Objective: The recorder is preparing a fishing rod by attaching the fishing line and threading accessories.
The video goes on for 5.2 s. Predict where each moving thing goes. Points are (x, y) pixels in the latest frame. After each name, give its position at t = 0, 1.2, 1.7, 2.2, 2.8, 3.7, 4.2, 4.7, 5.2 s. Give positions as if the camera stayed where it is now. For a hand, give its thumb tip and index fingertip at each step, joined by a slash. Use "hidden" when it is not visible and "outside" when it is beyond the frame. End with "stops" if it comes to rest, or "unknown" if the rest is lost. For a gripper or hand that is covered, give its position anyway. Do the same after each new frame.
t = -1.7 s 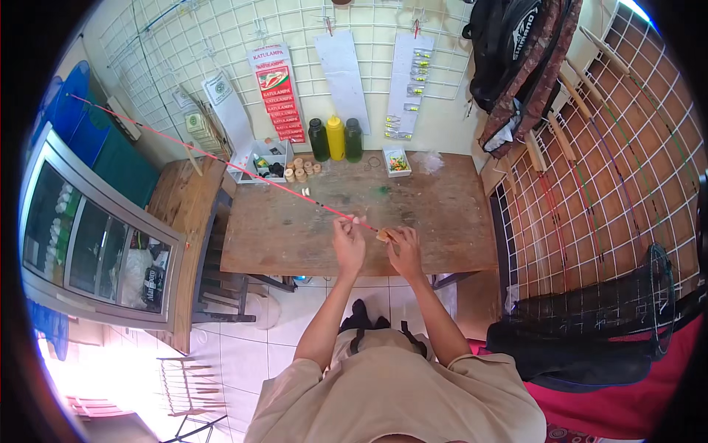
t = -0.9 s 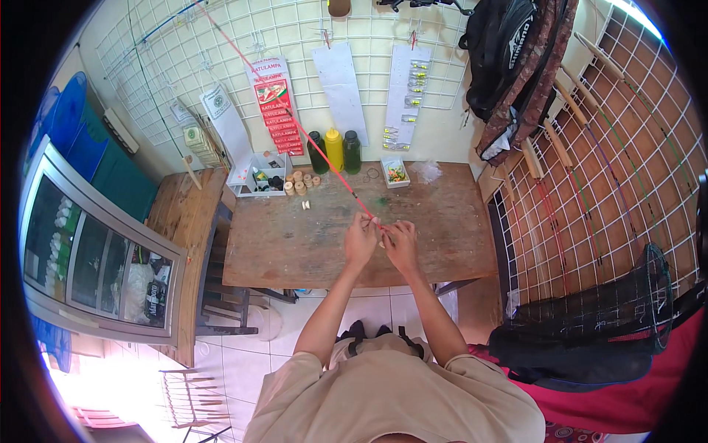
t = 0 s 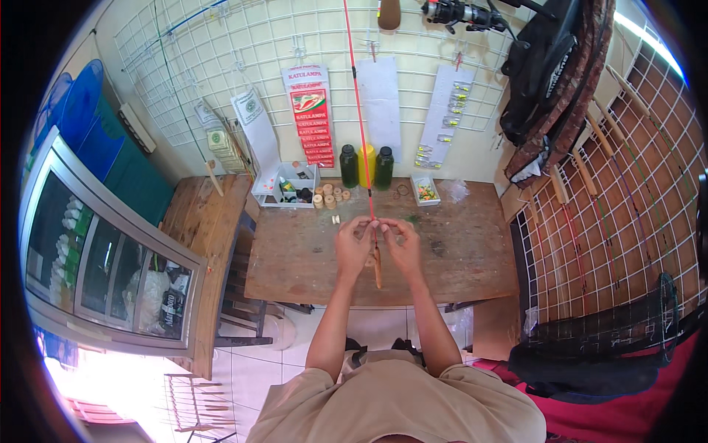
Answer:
red fishing rod with wooden handle: (356, 89) (270, 71) (243, 66) (188, 67) (143, 56) (133, 73) (147, 73) (154, 72) (160, 67)
left hand: (374, 223)/(370, 217) (301, 189)/(300, 182) (288, 178)/(286, 172) (243, 170)/(241, 166) (190, 146)/(187, 144) (177, 142)/(174, 141) (181, 142)/(179, 140) (193, 142)/(191, 140) (194, 140)/(192, 137)
right hand: (381, 228)/(381, 221) (304, 189)/(306, 182) (294, 190)/(295, 183) (249, 180)/(249, 172) (195, 159)/(194, 150) (186, 157)/(185, 149) (193, 158)/(191, 153) (201, 154)/(199, 149) (205, 156)/(202, 148)

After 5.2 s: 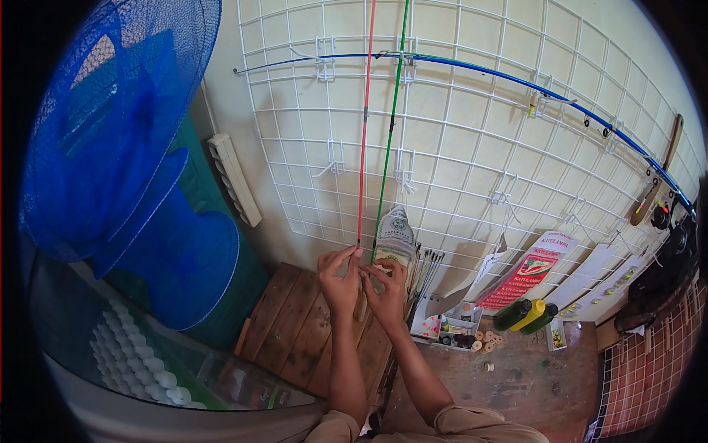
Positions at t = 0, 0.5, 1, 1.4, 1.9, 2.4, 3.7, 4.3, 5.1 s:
red fishing rod with wooden handle: (365, 120) (382, 129) (388, 127) (394, 179) stops
left hand: (358, 254)/(355, 248) (364, 259)/(359, 251) (365, 266)/(356, 252) (381, 290)/(376, 272) (415, 318)/(418, 311) (410, 313)/(411, 306) (398, 288)/(401, 276) (408, 305)/(411, 294) (412, 290)/(414, 284)
right hand: (366, 278)/(364, 266) (376, 274)/(389, 262) (387, 278)/(399, 264) (410, 297)/(419, 281) (442, 323)/(450, 309) (442, 325)/(446, 314) (409, 278)/(413, 273) (423, 288)/(423, 282) (415, 302)/(413, 291)

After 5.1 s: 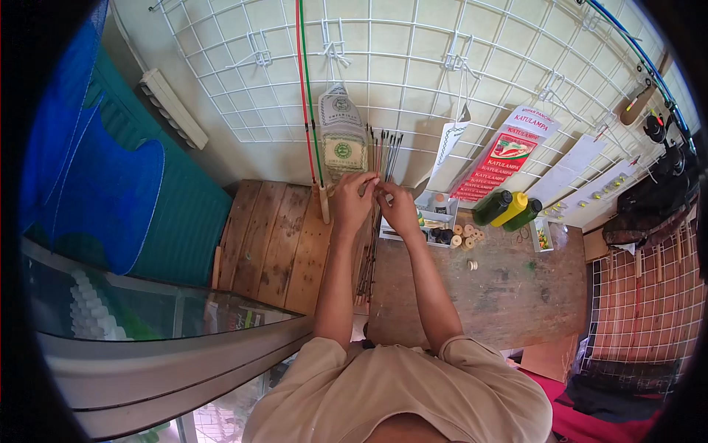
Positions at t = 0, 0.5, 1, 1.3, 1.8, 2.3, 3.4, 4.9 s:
red fishing rod with wooden handle: (375, 210) (384, 202) (385, 180) (391, 173) (406, 169) (436, 169) (518, 197) (562, 183)
left hand: (375, 181)/(375, 174) (376, 199)/(377, 183) (380, 187)/(381, 179) (382, 200)/(381, 190) (395, 198)/(395, 189) (404, 212)/(402, 205) (478, 228)/(479, 220) (563, 224)/(559, 216)
right hand: (381, 195)/(377, 183) (384, 176)/(382, 169) (387, 176)/(386, 166) (392, 177)/(388, 168) (400, 185)/(399, 175) (428, 191)/(430, 177) (506, 207)/(505, 188) (542, 240)/(544, 228)

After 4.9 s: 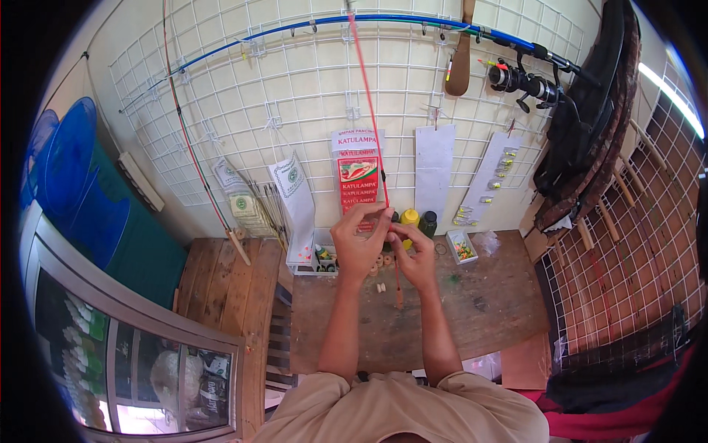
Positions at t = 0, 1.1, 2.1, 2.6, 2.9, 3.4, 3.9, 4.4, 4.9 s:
red fishing rod with wooden handle: (383, 177) (434, 215) (433, 252) (402, 274) (389, 280) (365, 290) (348, 292) (354, 299) (351, 294)
left hand: (389, 211)/(382, 206) (439, 242)/(413, 222) (443, 260)/(444, 251) (414, 278)/(412, 276) (402, 285)/(400, 283) (379, 297)/(378, 295) (362, 300)/(361, 296) (376, 304)/(375, 301) (372, 301)/(369, 296)
right hand: (391, 236)/(390, 225) (453, 258)/(450, 248) (473, 270)/(467, 262) (451, 281)/(447, 276) (439, 286)/(436, 283) (416, 297)/(412, 294) (400, 301)/(397, 297) (413, 303)/(409, 299) (402, 300)/(401, 296)

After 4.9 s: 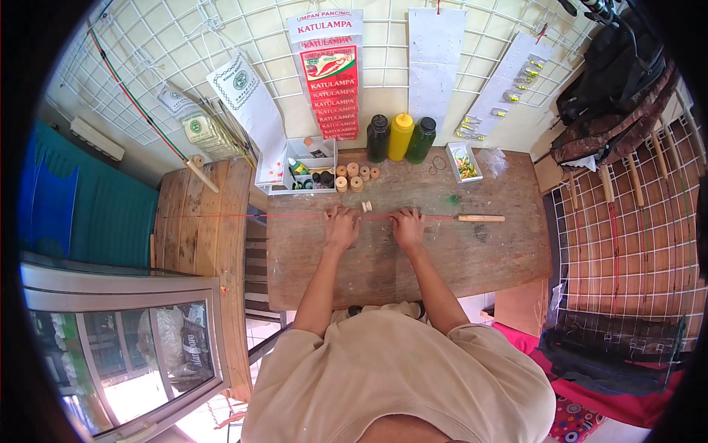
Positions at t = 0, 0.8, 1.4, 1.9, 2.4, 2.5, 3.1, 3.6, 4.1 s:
small wooden spool of fishing line: (366, 206) (364, 207) (370, 200) (372, 186) (370, 185) (372, 185) (372, 183) (370, 186) (370, 191)
left hand: (357, 221)/(355, 214) (355, 210)/(353, 204) (365, 210)/(361, 192) (372, 201)/(366, 184) (370, 199)/(365, 186) (371, 198)/(366, 186) (372, 199)/(366, 183) (373, 198)/(365, 181) (370, 203)/(365, 186)
right hand: (392, 220)/(391, 215) (374, 209)/(371, 203) (378, 208)/(373, 196) (383, 200)/(383, 192) (379, 195)/(381, 189) (379, 195)/(381, 188) (388, 190)/(391, 185) (391, 194)/(393, 190) (404, 184)/(406, 183)

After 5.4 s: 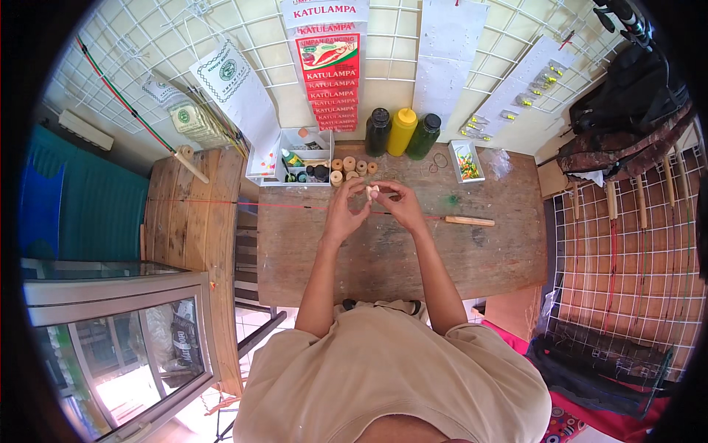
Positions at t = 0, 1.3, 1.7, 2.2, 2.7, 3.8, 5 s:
small wooden spool of fishing line: (373, 193) (372, 186) (382, 177) (391, 187) (403, 193) (392, 198) (445, 206)
left hand: (369, 204)/(359, 178) (370, 193)/(365, 177) (361, 185)/(358, 176) (350, 178)/(347, 171) (337, 178)/(331, 169) (381, 206)/(383, 181) (366, 188)/(367, 186)
right hand: (372, 193)/(370, 186) (378, 194)/(376, 176) (383, 187)/(385, 169) (388, 192)/(389, 179) (396, 198)/(394, 187) (393, 206)/(385, 193) (433, 208)/(435, 200)

